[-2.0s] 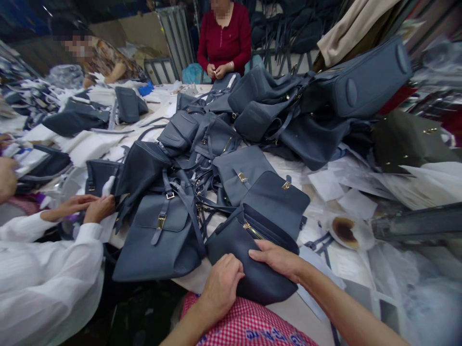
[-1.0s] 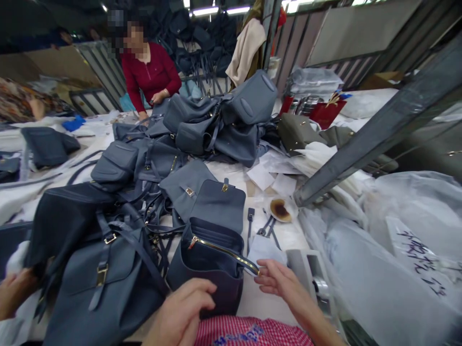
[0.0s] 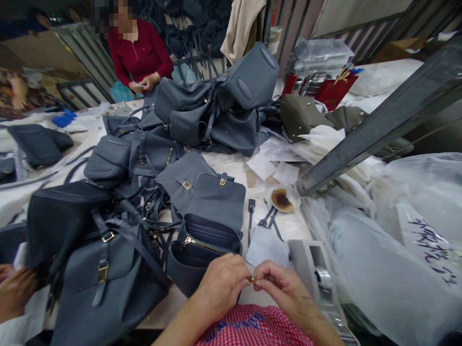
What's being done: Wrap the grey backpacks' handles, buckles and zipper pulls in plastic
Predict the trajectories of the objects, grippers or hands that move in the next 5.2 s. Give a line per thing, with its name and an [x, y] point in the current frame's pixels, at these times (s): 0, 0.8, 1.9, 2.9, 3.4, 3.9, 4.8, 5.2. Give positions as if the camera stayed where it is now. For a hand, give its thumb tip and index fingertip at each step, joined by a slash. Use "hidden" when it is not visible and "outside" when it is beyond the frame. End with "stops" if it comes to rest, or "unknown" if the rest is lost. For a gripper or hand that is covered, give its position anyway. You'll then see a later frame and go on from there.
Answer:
grey backpack with wrapped handle: [204, 256] [204, 256] [199, 275] [184, 252] [189, 249] [177, 268] [187, 285] [198, 274]
grey leather hang tag with strap: [251, 207] [251, 207] [251, 207] [252, 203] [252, 191] [195, 254] [197, 262] [203, 271]
left hand: [249, 279]/[249, 289] [246, 266]/[243, 276] [163, 266]/[177, 269] [164, 218]/[170, 228] [181, 224]/[178, 228] [175, 231]/[180, 230] [192, 264]/[191, 257] [207, 275]/[207, 266]
right hand: [257, 279]/[258, 288] [264, 278]/[260, 288] [235, 274]/[228, 278] [250, 213]/[245, 209] [254, 195]/[254, 200] [188, 249]/[188, 261] [190, 293]/[197, 284] [202, 277]/[204, 262]

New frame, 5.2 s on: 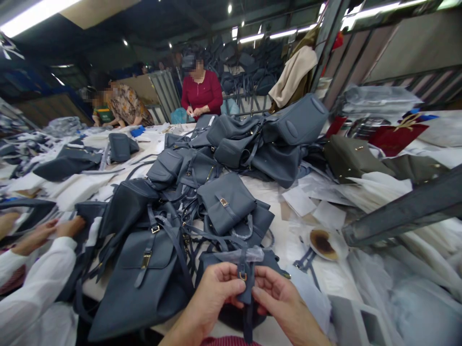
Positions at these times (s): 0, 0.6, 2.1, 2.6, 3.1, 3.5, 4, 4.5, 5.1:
grey backpack with wrapped handle: [238, 286] [238, 286] [238, 286] [248, 282] [242, 275] [234, 278] stops
grey leather hang tag with strap: [245, 283] [251, 289] [257, 288] [259, 305] [255, 325] [251, 290] [242, 276] [244, 295] [242, 301]
translucent white wrapping sheet: [309, 291] [309, 291] [309, 291] [309, 291] [309, 291] [306, 297] [312, 304] [302, 331] [261, 299]
left hand: [250, 287]/[247, 280] [254, 302]/[254, 284] [246, 293]/[255, 293] [256, 244]/[258, 250] [264, 272]/[261, 290] [247, 245]/[242, 253] [244, 269]/[240, 280] [250, 277]/[252, 284] [247, 287]/[242, 295]
right hand: [246, 287]/[243, 276] [252, 290]/[251, 266] [254, 294]/[252, 289] unknown

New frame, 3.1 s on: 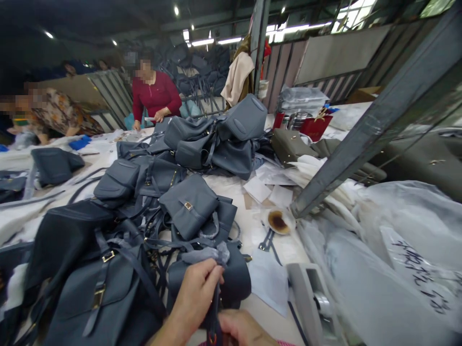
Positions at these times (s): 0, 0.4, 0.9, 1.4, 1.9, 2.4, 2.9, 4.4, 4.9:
grey leather hang tag with strap: [213, 329] [208, 295] [199, 284] [200, 303] [204, 307] [202, 308] [206, 302] [227, 292] [228, 291]
translucent white wrapping sheet: [269, 281] [266, 279] [273, 283] [255, 315] [219, 299] [214, 300] [217, 290] [245, 280] [226, 291]
left hand: [224, 270]/[222, 289] [203, 248]/[202, 257] [202, 274]/[202, 286] [205, 281]/[210, 287] [207, 291]/[203, 302] [206, 286]/[205, 296] [203, 290]/[202, 257] [227, 261]/[225, 269] [223, 264]/[221, 256]

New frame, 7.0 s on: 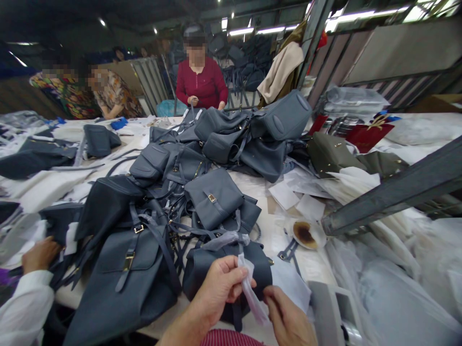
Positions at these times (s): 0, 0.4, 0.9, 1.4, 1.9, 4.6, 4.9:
grey leather hang tag with strap: [251, 294] [246, 299] [239, 303] [242, 305] [241, 306] [233, 287] [231, 291]
translucent white wrapping sheet: [252, 294] [246, 298] [239, 303] [242, 305] [241, 306] [233, 286] [232, 290]
left hand: [251, 268]/[246, 274] [248, 273]/[236, 274] [247, 275]/[236, 279] [250, 274]/[241, 278] [249, 279]/[238, 284] [239, 263]/[235, 272] [239, 268]/[235, 278]
right hand: [263, 298]/[260, 300] [249, 270]/[243, 277] [245, 272]/[247, 285] [246, 275]/[247, 289] [248, 273]/[249, 264] [335, 345]/outside unknown

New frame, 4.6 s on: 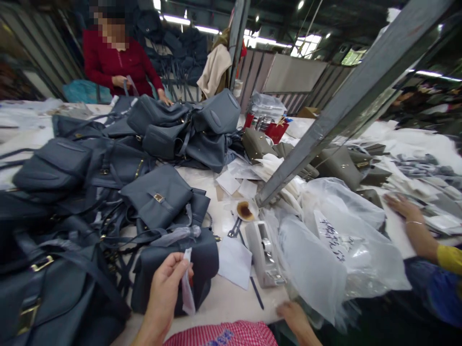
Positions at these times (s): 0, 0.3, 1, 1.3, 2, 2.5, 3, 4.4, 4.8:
grey leather hang tag with strap: [187, 286] [185, 291] [184, 284] [184, 280] [184, 285] [179, 290] [189, 287] [185, 290] [180, 300]
translucent white wrapping sheet: [187, 285] [186, 290] [148, 303] [185, 276] [186, 279] [179, 288] [190, 284] [186, 288] [180, 300]
strip of clear tape: hidden hidden [193, 274] [188, 274] [191, 282] [191, 280] [194, 274] [187, 280] [189, 283]
left hand: [192, 260]/[189, 271] [192, 265]/[190, 277] [184, 286]/[193, 265] [184, 279]/[191, 270] [184, 277]/[188, 275] [184, 284]/[188, 284] [187, 288]/[194, 289] [184, 291]/[187, 293] [180, 303]/[193, 286]

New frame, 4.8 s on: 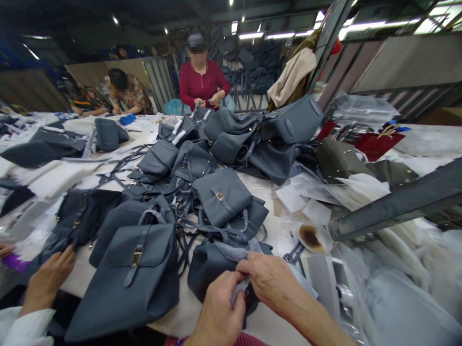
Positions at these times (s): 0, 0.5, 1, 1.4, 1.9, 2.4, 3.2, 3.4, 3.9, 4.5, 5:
grey leather hang tag with strap: [238, 291] [235, 286] [231, 287] [237, 290] [240, 293] [237, 283] [234, 269] [231, 271] [230, 283] [228, 300] [233, 305]
translucent white wrapping sheet: [238, 291] [235, 285] [231, 286] [237, 290] [240, 293] [237, 272] [234, 268] [231, 270] [199, 287] [227, 305] [232, 310]
strip of clear tape: [245, 280] [248, 273] [248, 259] [250, 277] [252, 270] [238, 262] [246, 253] [252, 270] [247, 271] stops
left hand: [238, 294]/[251, 285] [237, 281]/[247, 284] [236, 286]/[244, 288] [238, 289]/[251, 290] [242, 290]/[251, 292] [235, 279]/[245, 279] [238, 264]/[239, 274] [237, 263]/[235, 280] [245, 292]/[251, 293] [241, 273]/[237, 285] [242, 275]/[240, 283]
right hand: [249, 275]/[243, 281] [249, 259]/[239, 259] [253, 236]/[250, 238] [252, 269]/[250, 267] [253, 257]/[253, 267] [235, 249]/[235, 251] [252, 248]/[255, 259] [264, 267]/[266, 280] [239, 259]/[234, 261] [269, 256]/[265, 261] [249, 280]/[241, 287]

